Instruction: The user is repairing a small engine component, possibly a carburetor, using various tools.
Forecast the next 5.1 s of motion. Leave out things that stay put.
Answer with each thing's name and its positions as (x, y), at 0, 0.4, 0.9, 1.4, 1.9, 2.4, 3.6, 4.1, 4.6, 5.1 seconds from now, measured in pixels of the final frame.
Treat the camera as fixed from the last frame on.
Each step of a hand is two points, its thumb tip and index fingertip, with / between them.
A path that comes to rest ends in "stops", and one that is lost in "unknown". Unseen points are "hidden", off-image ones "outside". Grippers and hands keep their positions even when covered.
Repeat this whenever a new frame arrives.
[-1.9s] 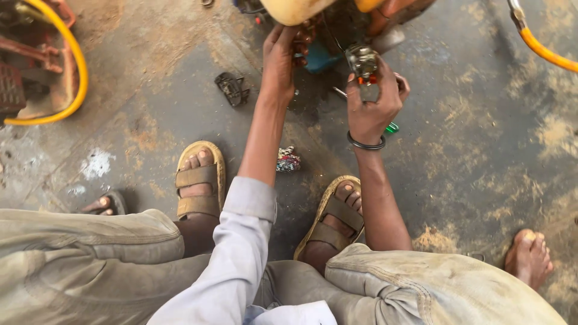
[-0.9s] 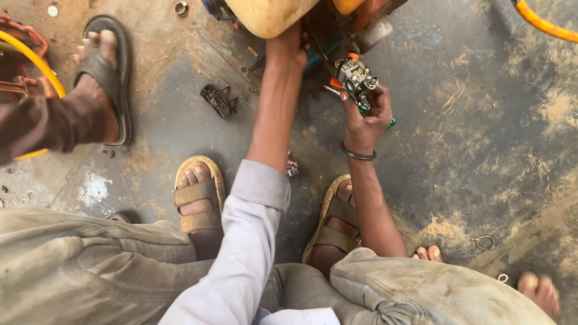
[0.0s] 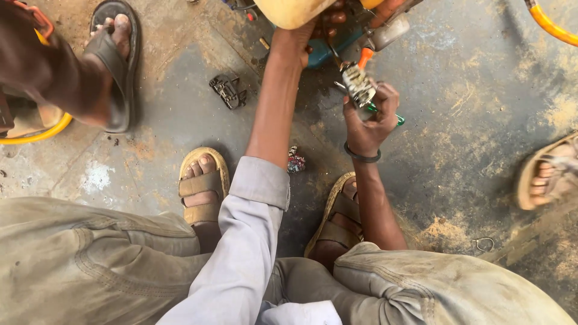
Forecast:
small metal carburetor: (359, 86) (352, 91) (361, 97) (390, 80) (348, 48) (358, 60) (350, 50) (352, 52) (350, 57) (348, 60)
left hand: outside/(334, 8) (353, 1)/(353, 19) (336, 7)/(345, 14) (327, 30)/(323, 32) (308, 23)/(323, 21) (318, 17)/(316, 13) (333, 26)/(325, 16) (340, 31)/(335, 19) (354, 79)/(342, 42) (348, 82)/(345, 44)
right hand: (348, 98)/(368, 87) (345, 104)/(363, 94) (353, 107)/(374, 96) (381, 94)/(402, 86) (341, 64)/(366, 33) (351, 71)/(375, 44) (345, 63)/(363, 34) (351, 65)/(367, 37) (357, 75)/(366, 46) (344, 83)/(360, 52)

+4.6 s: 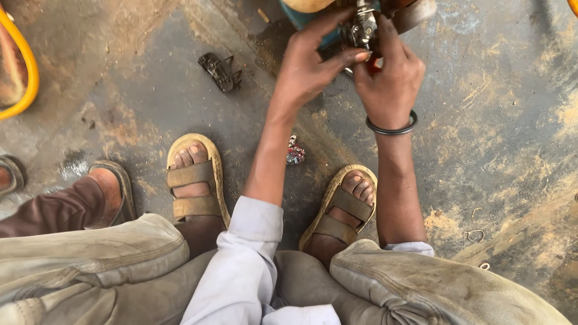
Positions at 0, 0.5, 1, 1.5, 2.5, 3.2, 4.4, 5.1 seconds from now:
small metal carburetor: (361, 29) (359, 33) (371, 34) (374, 40) (370, 48) (375, 37) (369, 32) (373, 31)
left hand: (364, 56)/(354, 10) (358, 60)/(356, 11) (356, 41)/(367, 22) (352, 45)/(368, 26) (367, 62)/(370, 29) (352, 51)/(366, 20) outside (325, 27)/(333, 16)
right hand: (367, 49)/(382, 16) (354, 60)/(376, 24) (369, 54)/(388, 29) (369, 47)/(387, 53) (346, 52)/(392, 26) (359, 47)/(385, 28) (361, 49)/(397, 28) (368, 58)/(403, 32)

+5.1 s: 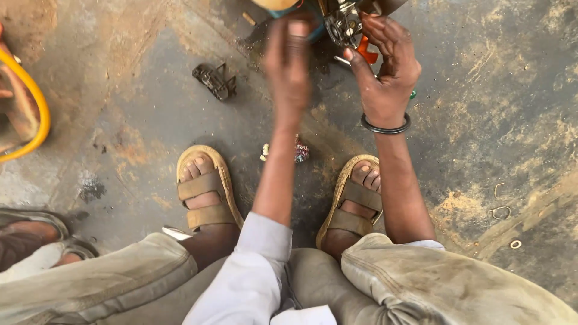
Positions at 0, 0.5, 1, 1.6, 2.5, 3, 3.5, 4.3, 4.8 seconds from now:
multicoloured cotton waste rag: (297, 152) (297, 152) (297, 152) (297, 152) (269, 146) (330, 108) (327, 133) (506, 76) (330, 108)
green-handled screwdriver: (376, 78) (376, 78) (379, 88) (377, 94) (357, 91) stops
left hand: (297, 27)/(306, 15) outside/(341, 10) (309, 0)/(349, 12) outside/(355, 0) (210, 48)/(291, 18) (291, 63)/(351, 27) (295, 66)/(311, 27) (406, 107)/(410, 55) (393, 137)/(390, 96)
right hand: (347, 52)/(376, 21) (400, 68)/(418, 41) (382, 101)/(395, 96) (384, 106)/(394, 102) (301, 148)/(301, 138) (339, 127)/(342, 128) (346, 155)/(346, 123) outside/(559, 55) (347, 122)/(351, 98)

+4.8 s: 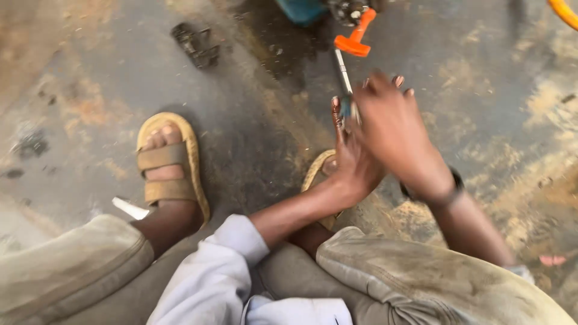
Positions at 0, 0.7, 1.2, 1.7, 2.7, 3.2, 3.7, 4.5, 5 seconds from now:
small metal carburetor: (350, 9) (350, 9) (350, 9) (350, 9) outside outside outside outside outside
multicoloured cotton waste rag: (349, 110) (365, 121) (454, 15) stops
black air filter base with bolts: (195, 45) (195, 45) (195, 45) (195, 45) outside outside outside outside outside
left hand: (393, 142)/(398, 101) (390, 151)/(406, 115) (312, 119)/(317, 95) (202, 43)/outside (270, 10)/outside (290, 1)/outside outside (293, 1)/outside (292, 7)/outside
right hand: (353, 122)/(361, 98) (367, 68)/(364, 62) (448, 118)/(465, 82) unknown

